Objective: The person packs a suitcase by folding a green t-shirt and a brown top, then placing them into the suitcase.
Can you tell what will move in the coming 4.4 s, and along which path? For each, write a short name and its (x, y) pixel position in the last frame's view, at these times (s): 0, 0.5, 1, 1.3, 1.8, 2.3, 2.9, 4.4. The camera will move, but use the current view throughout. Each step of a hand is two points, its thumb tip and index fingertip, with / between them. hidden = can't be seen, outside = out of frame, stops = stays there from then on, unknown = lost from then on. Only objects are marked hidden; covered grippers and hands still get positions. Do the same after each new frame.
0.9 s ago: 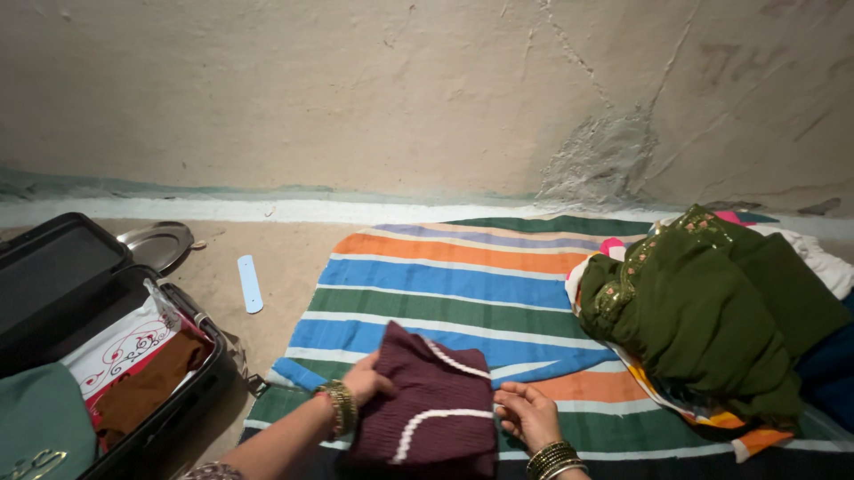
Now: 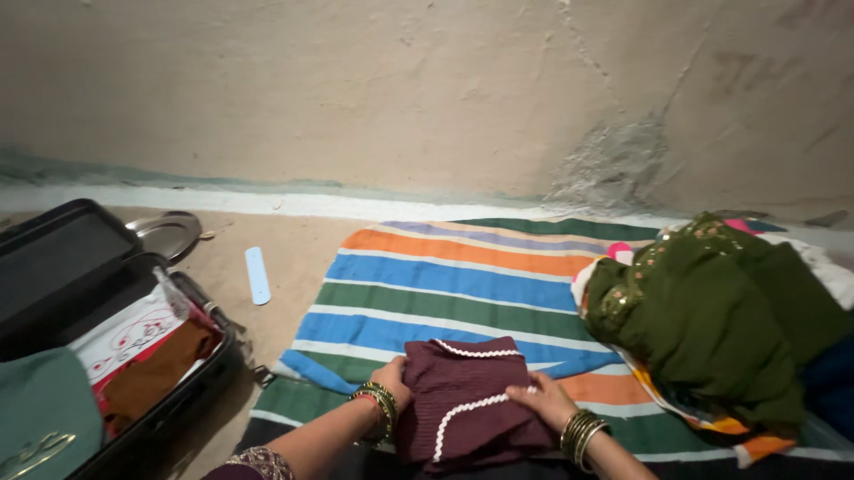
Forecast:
left hand: (408, 390)/(406, 355) (473, 417)/(456, 403) (453, 389)/(442, 389) (452, 393)/(444, 393) (451, 390)/(445, 388) (432, 345)/(431, 333) (444, 358)/(454, 346) (438, 357)/(429, 364)
right hand: (513, 387)/(523, 373) (533, 418)/(541, 405) (524, 445)/(538, 424) (539, 412)/(534, 394) (537, 384)/(537, 382) (519, 350)/(521, 329) (496, 368)/(498, 358) (495, 374)/(498, 373)

